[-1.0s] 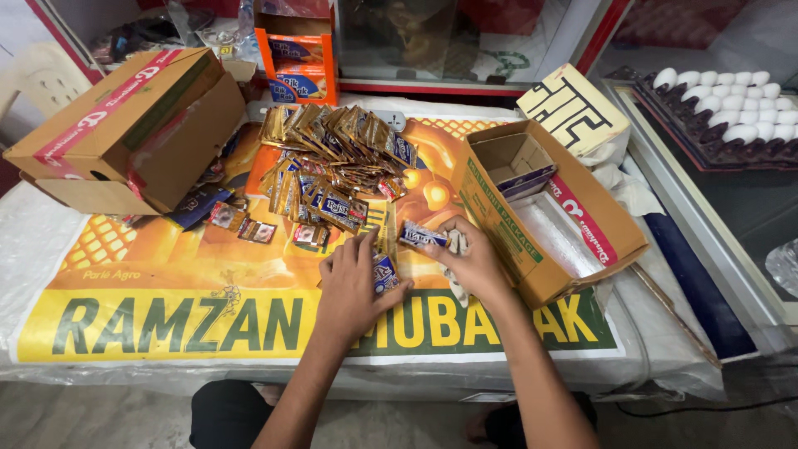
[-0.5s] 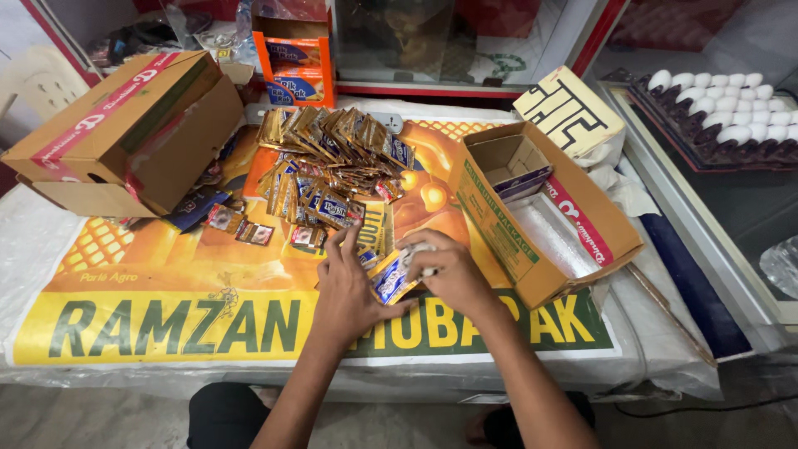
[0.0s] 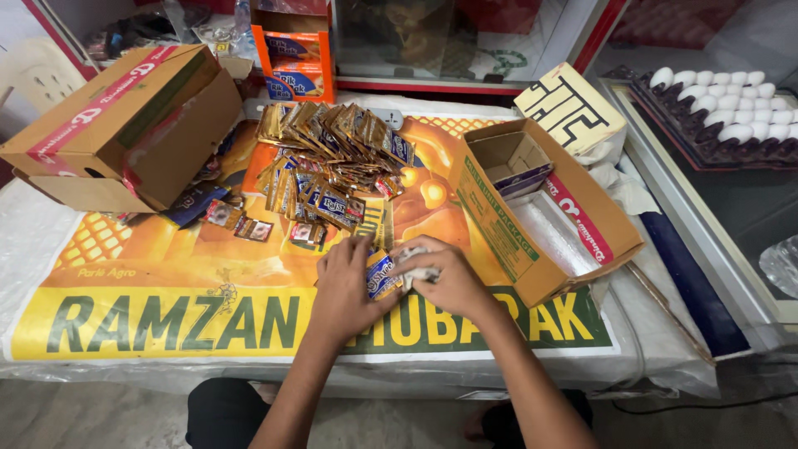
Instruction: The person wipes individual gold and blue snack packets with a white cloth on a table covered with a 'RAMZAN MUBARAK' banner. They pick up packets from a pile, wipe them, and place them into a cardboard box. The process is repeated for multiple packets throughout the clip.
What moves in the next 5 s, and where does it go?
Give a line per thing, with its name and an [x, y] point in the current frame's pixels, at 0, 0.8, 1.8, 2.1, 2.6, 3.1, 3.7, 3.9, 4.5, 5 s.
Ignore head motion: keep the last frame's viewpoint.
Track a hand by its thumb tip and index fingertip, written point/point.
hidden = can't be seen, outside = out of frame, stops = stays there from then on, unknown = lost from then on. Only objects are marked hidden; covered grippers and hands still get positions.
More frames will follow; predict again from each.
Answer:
white cloth: [415, 266] [410, 265] [413, 241] [410, 231] [445, 244] [428, 256] [422, 258] [421, 255] [426, 252] [426, 251]
stack of gold and blue snack packets: [378, 272] [378, 274] [391, 241] [386, 244] [400, 241] [391, 247] [396, 244] [397, 242] [391, 244] [392, 246]
left hand: [401, 293]/[369, 234] [395, 299]/[375, 246] [413, 271]/[392, 210] [416, 269]/[388, 214] [417, 263]/[383, 232] [413, 268]/[374, 212] [413, 271]/[369, 207] [415, 273]/[366, 202] [372, 254]/[376, 234] [383, 274]/[384, 249]
right hand: [410, 281]/[395, 270] [380, 277]/[384, 266] [405, 265]/[399, 218] [400, 263]/[402, 198] [426, 252]/[425, 222] [416, 264]/[420, 233] [404, 269]/[420, 222] [404, 267]/[415, 237] [408, 260]/[419, 243] [406, 261]/[418, 240]

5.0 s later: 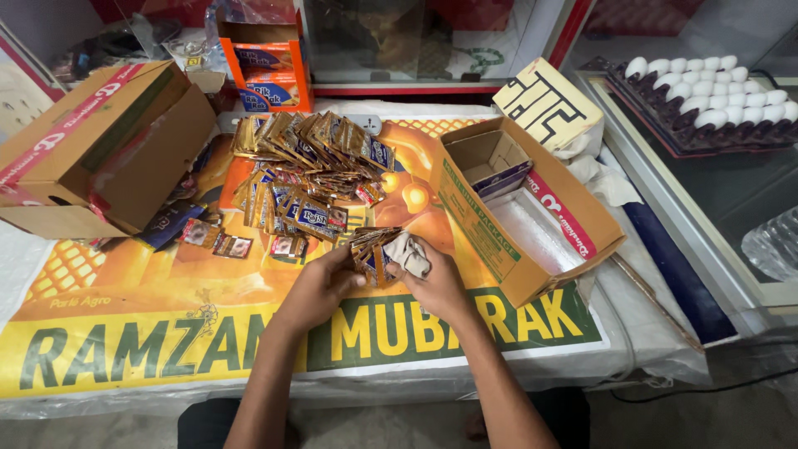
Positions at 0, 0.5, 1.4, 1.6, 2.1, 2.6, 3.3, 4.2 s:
white cloth: [408, 254] [403, 257] [400, 270] [401, 268] [482, 220] [537, 213] [540, 214] [525, 194]
stack of gold and blue snack packets: [373, 252] [376, 245] [381, 252] [378, 250] [449, 200] [512, 208] [516, 212] [516, 221]
left hand: [365, 281]/[366, 255] [388, 287]/[356, 227] [373, 273]/[376, 243] [369, 272]/[373, 246] [443, 226]/[442, 189] [494, 233]/[493, 178] [501, 237]/[484, 192] [508, 228]/[501, 175]
right hand: [388, 267]/[399, 244] [397, 274]/[408, 237] [392, 276]/[396, 244] [382, 279]/[391, 246] [468, 238]/[481, 185] [548, 221]/[532, 188] [560, 212]/[536, 190] [552, 185]/[532, 161]

